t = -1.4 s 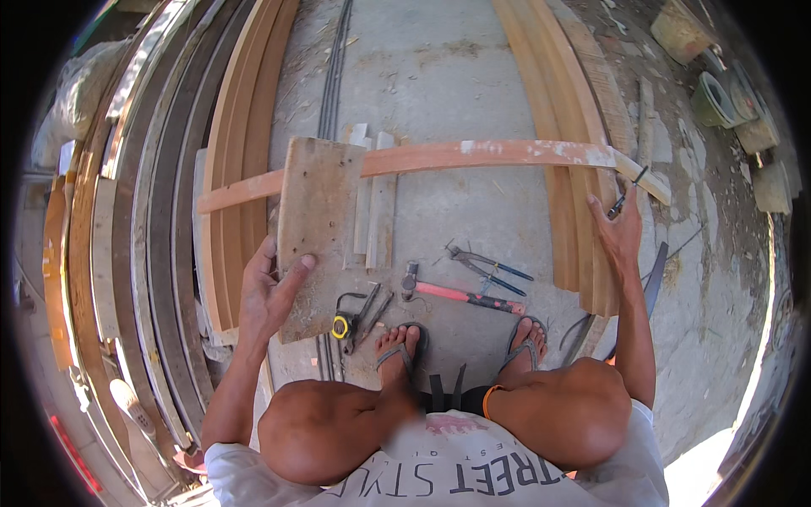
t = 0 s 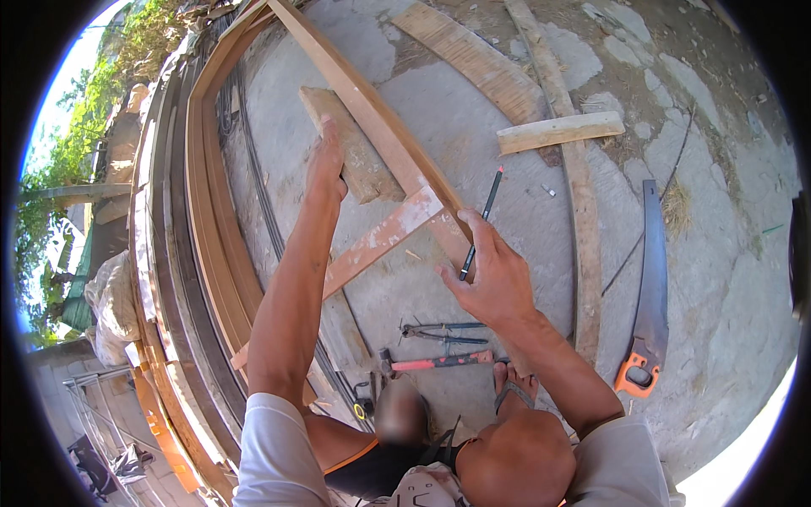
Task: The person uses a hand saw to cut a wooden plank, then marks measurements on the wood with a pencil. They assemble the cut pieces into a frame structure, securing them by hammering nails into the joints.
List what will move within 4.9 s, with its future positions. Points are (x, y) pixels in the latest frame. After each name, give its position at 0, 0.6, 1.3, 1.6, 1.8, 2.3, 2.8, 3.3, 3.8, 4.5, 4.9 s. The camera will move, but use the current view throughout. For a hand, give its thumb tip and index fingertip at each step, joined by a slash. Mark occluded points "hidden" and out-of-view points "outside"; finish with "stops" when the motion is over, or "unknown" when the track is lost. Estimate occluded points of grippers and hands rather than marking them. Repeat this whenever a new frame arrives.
wide weathered wooden board: (351, 146) (310, 155) (296, 221) (326, 281) (327, 267) (342, 219) (354, 142) stops
dark green pencil: (482, 223) (493, 214) (428, 293) (413, 291) (418, 291) (428, 286) (552, 240) (412, 95) (362, 79) (390, 121) (437, 164)
left hand: (339, 122)/(347, 128) (286, 158)/(306, 147) (293, 254)/(295, 227) (305, 278)/(315, 262) (303, 268)/(285, 238) (279, 196)/(337, 173) (308, 110)/(340, 106) (318, 105)/(353, 100) (321, 104)/(352, 105) stops
right hand: (446, 270)/(468, 213) (453, 269)/(471, 221) (375, 372)/(392, 292) (403, 342)/(394, 295) (412, 330)/(396, 311) (409, 324)/(409, 291) (536, 247)/(534, 226) (418, 95)/(414, 97) (362, 83)/(364, 78) (406, 113)/(403, 113) (454, 163)/(446, 162)

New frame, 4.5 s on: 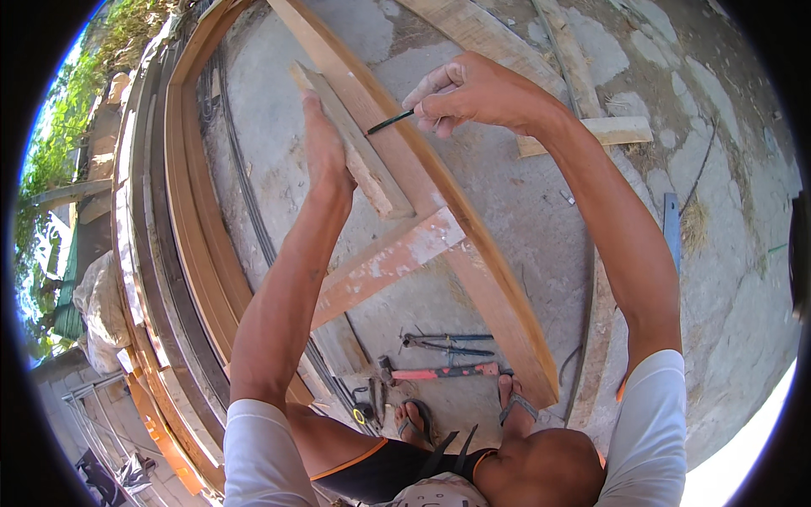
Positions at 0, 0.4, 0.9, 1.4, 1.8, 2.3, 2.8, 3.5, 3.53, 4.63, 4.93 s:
wide weathered wooden board: (354, 139) (356, 142) (330, 166) (268, 368) (213, 263) (295, 189) (346, 147) (357, 138) stops
dark green pencil: (398, 118) (458, 177) (539, 160) (328, 210) (420, 209) (529, 126) (512, 128) (360, 46) (360, 48) (457, 160) (531, 148)
left hand: (311, 91)/(344, 94) (310, 92)/(343, 94) (285, 117)/(335, 105) (270, 199)/(341, 209) (185, 275)/(257, 224) (292, 152)/(302, 156) (336, 113)/(347, 126) (323, 117)/(346, 123) (323, 117)/(346, 123) (325, 110)/(346, 115) (347, 111)/(351, 122)
right hand: (419, 110)/(413, 107) (481, 180)/(468, 173) (566, 94)/(535, 128) (342, 231)/(301, 179) (337, 238)/(370, 203) (544, 65)/(506, 105) (524, 110)/(500, 120) (357, 46)/(358, 50) (357, 48)/(357, 51) (459, 167)/(451, 161) (555, 134)/(533, 139)

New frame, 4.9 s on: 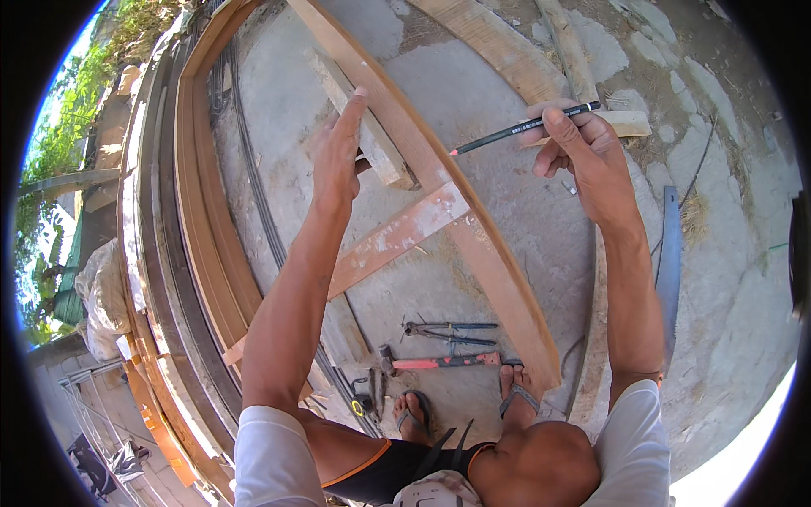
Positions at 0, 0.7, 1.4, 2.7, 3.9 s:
wide weathered wooden board: (364, 123) (240, 358) (336, 404) (287, 469) hidden
dark green pencil: (525, 128) (610, 263) (574, 271) (523, 230) (436, 281)
narrow pale wooden block: (608, 124) (608, 124) (608, 124) (491, 245) (356, 347)
left hand: (353, 99)/(356, 112) (246, 353)/(258, 326) (330, 411)/(334, 399) (326, 372)/(334, 354) (374, 368)/(391, 326)
right hand: (546, 113)/(527, 122) (592, 267)/(606, 255) (550, 285)/(584, 250) (518, 252)/(524, 208) (372, 275)/(383, 273)

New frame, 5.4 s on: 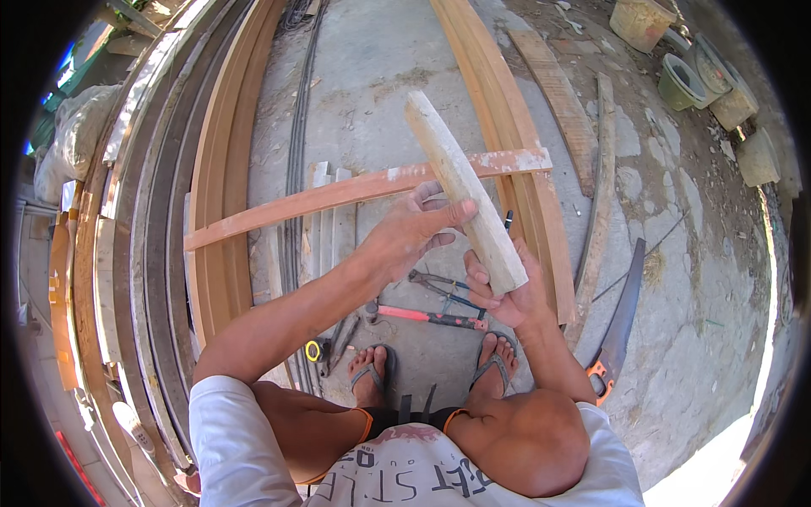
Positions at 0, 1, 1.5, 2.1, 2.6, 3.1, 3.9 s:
dark green pencil: (507, 224) (507, 261) (556, 229) (567, 241) (541, 71) (510, 54) (606, 149)
narrow pale wooden block: (465, 193) (458, 182) (462, 92) (479, 97) (481, 96) (480, 97) (466, 97)
left hand: (471, 205)/(456, 188) (454, 184)/(443, 171) (469, 78)/(452, 78) (485, 80)/(480, 89) (485, 79)/(478, 108) (486, 80)/(481, 109) (467, 75)/(475, 91)
right hand: (504, 238)/(468, 238) (502, 249)/(475, 247) (541, 234)/(561, 221) (559, 229)/(564, 222) (543, 65)/(531, 67) (506, 50)/(499, 57) (616, 152)/(601, 149)

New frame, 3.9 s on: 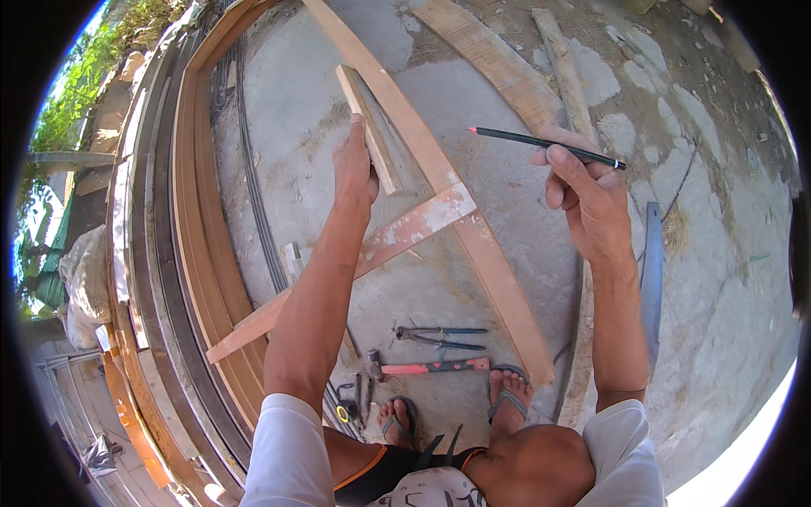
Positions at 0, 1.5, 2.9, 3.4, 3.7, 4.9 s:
narrow pale wooden block: (374, 131) (284, 437) (515, 238) (510, 275) stops
orange plastic bucket: hidden hidden (568, 492) (568, 492) (573, 495) (632, 482)
left hand: (353, 114)/(376, 123) (291, 454)/(295, 441) (305, 311)/(307, 267) (346, 234)/(348, 227) (348, 220)/(347, 218) (343, 237)/(343, 224)
right hand: (560, 149)/(541, 145) (358, 391)/(347, 378) (528, 315)/(575, 271) (614, 475)/(653, 453) outside (544, 458)/(572, 433)

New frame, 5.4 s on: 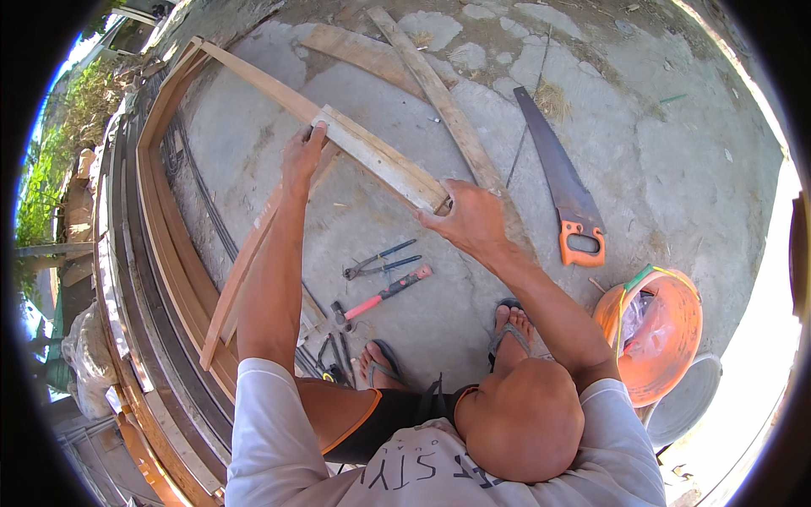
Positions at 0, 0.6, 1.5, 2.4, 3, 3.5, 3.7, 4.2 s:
narrow pale wooden block: (383, 160) (384, 160) (388, 157) (391, 157) (385, 164) (375, 164) (370, 159) (350, 151)
left hand: (321, 123)/(319, 129) (326, 123)/(317, 125) (333, 125)/(321, 123) (334, 121)/(323, 122) (321, 126)/(317, 123) (316, 123)/(309, 122) (315, 120)/(305, 121) (310, 119)/(300, 118)
right hand: (422, 217)/(446, 199) (426, 216)/(445, 189) (430, 219)/(450, 188) (433, 220)/(452, 186) (427, 228)/(451, 192) (461, 279)/(487, 236) (493, 301)/(515, 269) (547, 358)/(542, 346)

